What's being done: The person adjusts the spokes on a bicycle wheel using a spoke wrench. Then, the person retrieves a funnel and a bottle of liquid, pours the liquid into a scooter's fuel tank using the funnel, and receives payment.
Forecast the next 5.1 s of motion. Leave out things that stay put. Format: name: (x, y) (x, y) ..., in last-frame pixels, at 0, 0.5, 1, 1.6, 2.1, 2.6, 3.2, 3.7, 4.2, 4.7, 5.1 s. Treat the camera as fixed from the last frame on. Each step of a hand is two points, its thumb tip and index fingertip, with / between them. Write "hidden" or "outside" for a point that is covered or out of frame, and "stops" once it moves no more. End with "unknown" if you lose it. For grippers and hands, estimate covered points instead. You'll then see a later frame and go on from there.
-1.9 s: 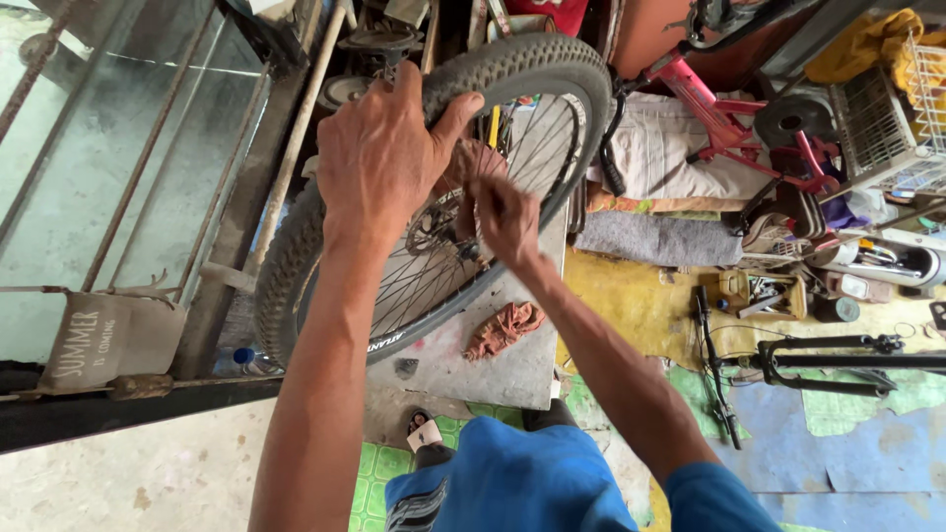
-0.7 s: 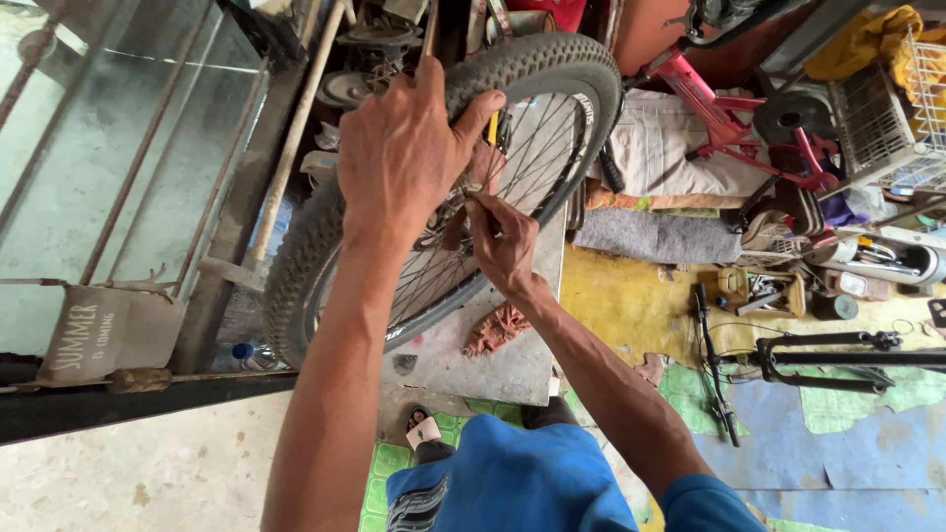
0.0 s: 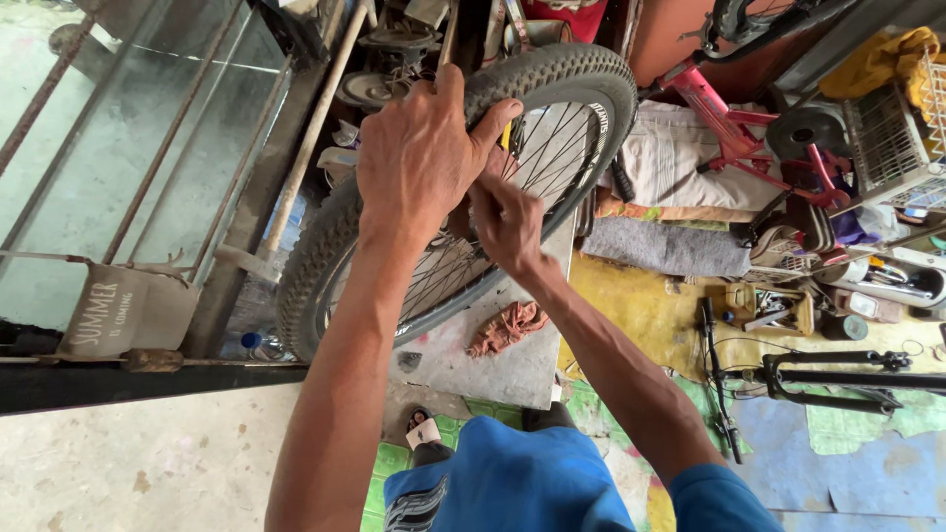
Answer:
small flat brown spoke tool: (461, 216) (465, 224) (472, 232) (469, 217) (472, 226) (473, 227) (459, 199) (476, 205) (468, 224) (440, 241) (424, 243)
left hand: (516, 109)/(446, 91) (510, 109)/(440, 93) (515, 108)/(445, 102) (520, 104)/(451, 92) (514, 103)/(445, 84) (510, 99)/(443, 83) (512, 92)/(441, 67) (525, 102)/(460, 90) (509, 101)/(444, 90) (512, 97)/(446, 79) (512, 96)/(446, 75)
right hand: (476, 185)/(471, 184) (477, 200)/(475, 191) (480, 206)/(477, 201) (483, 190)/(480, 185) (478, 198)/(477, 194) (480, 208)/(476, 198) (475, 189)/(471, 184) (494, 185)/(494, 184) (481, 207)/(477, 203) (459, 220)/(450, 219) (439, 226)/(435, 218)

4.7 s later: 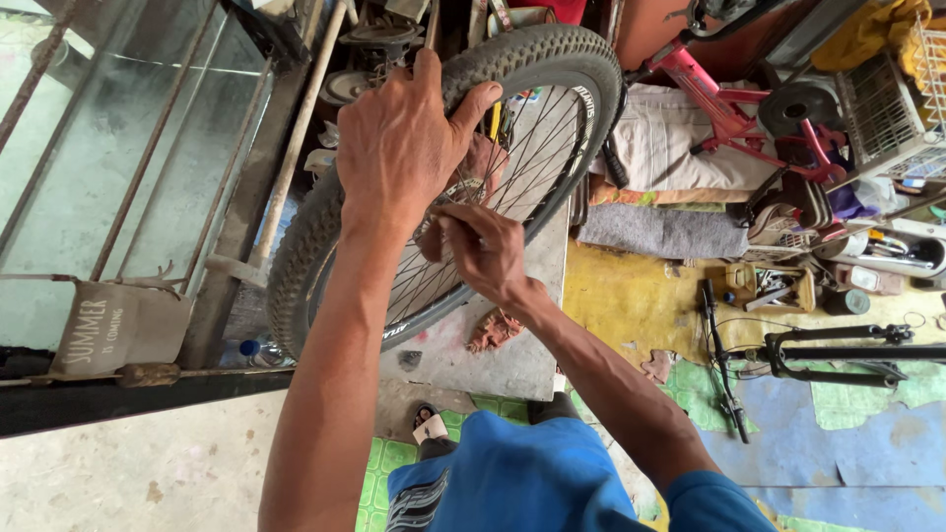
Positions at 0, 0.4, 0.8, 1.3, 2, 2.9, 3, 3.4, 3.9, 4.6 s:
small flat brown spoke tool: (432, 239) (415, 242) (423, 238) (434, 234) (451, 197) (454, 214) (451, 201) (463, 218) (460, 222) (462, 205)
left hand: (494, 89)/(426, 74) (494, 88)/(426, 70) (505, 92)/(435, 81) (427, 204)/(354, 156) (475, 138)/(402, 109) (472, 102)/(402, 74) (480, 106)/(410, 75) (484, 102)/(410, 68) (471, 95)/(401, 44) (490, 107)/(416, 67)
right hand: (449, 217)/(440, 216) (429, 224)/(425, 216) (406, 224)/(416, 230) (437, 211)/(434, 199) (468, 164)/(458, 168) (463, 189)/(457, 179) (470, 170)/(459, 167) (469, 188)/(464, 185) (465, 193)/(461, 181) (481, 169)/(472, 175)

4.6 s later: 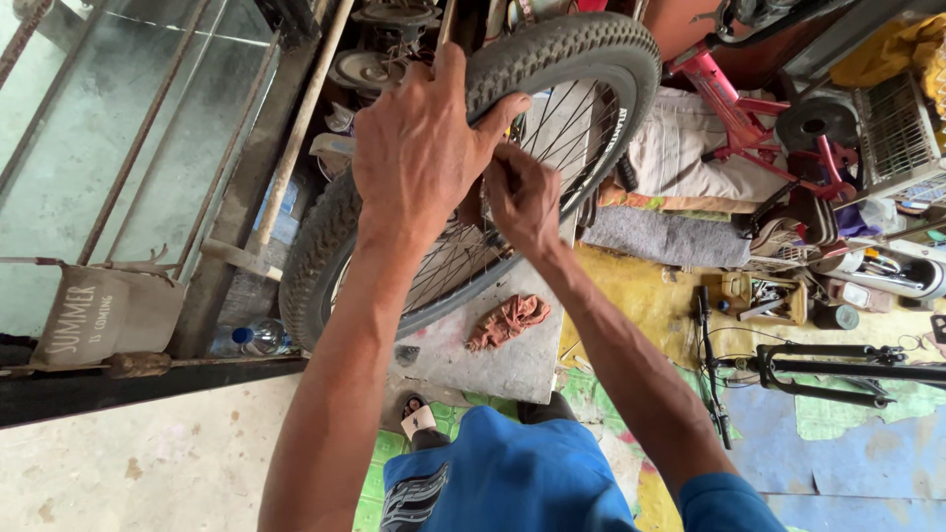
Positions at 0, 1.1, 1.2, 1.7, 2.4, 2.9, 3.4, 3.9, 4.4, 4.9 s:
small flat brown spoke tool: (473, 202) (488, 234) (482, 220) (488, 238) (481, 227) (483, 222) (487, 223) (483, 212) (480, 213) (498, 189)
left hand: (517, 105)/(441, 56) (533, 106)/(460, 71) (529, 107)/(459, 75) (529, 103)/(459, 73) (527, 107)/(453, 64) (526, 106)/(451, 62) (532, 105)/(456, 60) (541, 107)/(467, 65) (533, 107)/(457, 75) (541, 116)/(467, 85)
right hand: (496, 166)/(485, 172) (493, 203)/(486, 196) (496, 187)/(489, 188) (491, 205)/(483, 202) (487, 202)/(479, 199) (492, 195)/(490, 195) (493, 195)/(490, 194) (505, 178)/(503, 182) (498, 179)/(497, 186) (515, 157)/(514, 166)

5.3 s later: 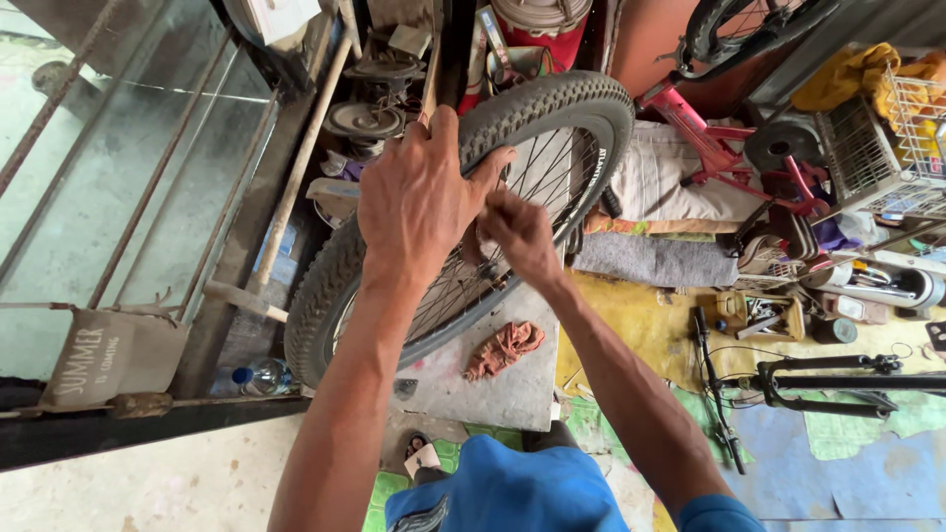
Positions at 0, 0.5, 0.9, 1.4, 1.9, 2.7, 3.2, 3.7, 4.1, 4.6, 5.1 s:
small flat brown spoke tool: (473, 241) (472, 240) (476, 238) (469, 246) (476, 262) (489, 234) (480, 259) (484, 208) (481, 253) (460, 272) (456, 268)
left hand: (504, 156)/(438, 125) (510, 150)/(441, 117) (510, 138)/(442, 132) (510, 136)/(442, 128) (510, 137)/(441, 125) (527, 142)/(459, 132) (520, 142)/(458, 124) (509, 137)/(441, 123) (513, 138)/(445, 121) (523, 143)/(457, 130) (519, 142)/(454, 139)
right hand: (483, 209)/(481, 222) (485, 215)/(482, 209) (481, 216)/(480, 216) (486, 215)/(483, 213) (480, 238)/(480, 235) (503, 198)/(499, 204) (484, 234)/(485, 233) (489, 202)/(481, 194) (505, 236)/(497, 234) (457, 246)/(450, 238) (460, 248)/(455, 240)

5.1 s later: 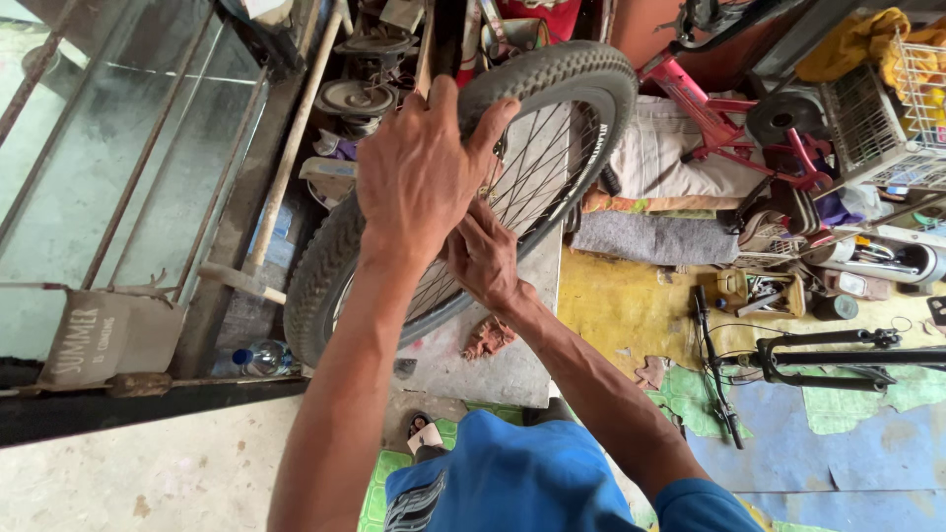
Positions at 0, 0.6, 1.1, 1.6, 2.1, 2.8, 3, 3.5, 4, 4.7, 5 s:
bicycle wheel with knobby tire: (460, 204) (465, 201) (440, 214) (445, 206) (442, 203) (443, 199) (444, 199) stops
small flat brown spoke tool: (451, 245) (472, 233) (451, 226) (472, 230) (470, 220) (472, 218) (472, 175) (476, 209) (470, 216) (477, 219) (473, 202)
left hand: (510, 113)/(445, 111) (430, 216)/(379, 187) (447, 176)/(393, 141) (481, 148)/(421, 105) (475, 142)/(416, 99) (481, 136)/(421, 105) (483, 139)/(421, 103) (484, 144)/(427, 109) (492, 142)/(424, 105) (497, 140)/(428, 107) (500, 139)/(431, 106)
right hand: (455, 225)/(449, 217) (483, 215)/(478, 201) (468, 195)/(463, 187) (485, 204)/(480, 198) (483, 197)/(480, 193) (488, 193)/(483, 191) (497, 141)/(492, 145) (489, 178)/(485, 175) (488, 184)/(488, 190) (493, 194)/(489, 190) (485, 175)/(487, 174)

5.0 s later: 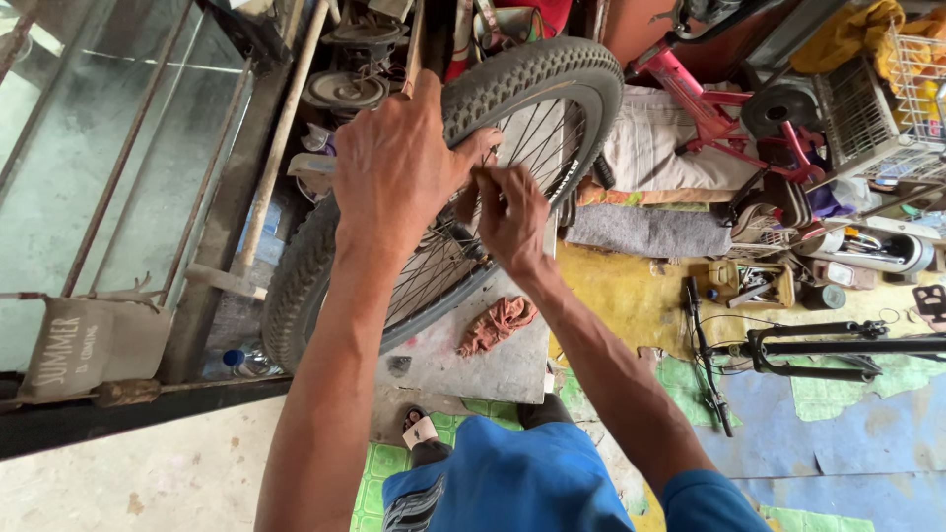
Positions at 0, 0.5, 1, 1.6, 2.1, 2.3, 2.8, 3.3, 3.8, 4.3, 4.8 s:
small flat brown spoke tool: (467, 201) (463, 197) (459, 186) (465, 180) (465, 187) (468, 204) (458, 185) (464, 209) (462, 212) (469, 229) (492, 249)
left hand: (495, 138)/(424, 104) (495, 139)/(424, 101) (489, 137)/(417, 101) (489, 137)/(419, 101) (492, 140)/(421, 103) (488, 141)/(417, 105) (479, 136)/(408, 97) (483, 135)/(410, 77) (475, 133)/(405, 92) (480, 133)/(408, 81) (492, 139)/(425, 107)
right hand: (479, 173)/(481, 172) (481, 171)/(483, 169) (488, 151)/(488, 159) (492, 149)/(496, 161) (498, 152)/(492, 162) (485, 175)/(480, 177) (484, 150)/(484, 155) (479, 177)/(483, 175) (477, 182)/(475, 179) (478, 207)/(475, 205) (510, 228)/(508, 221)

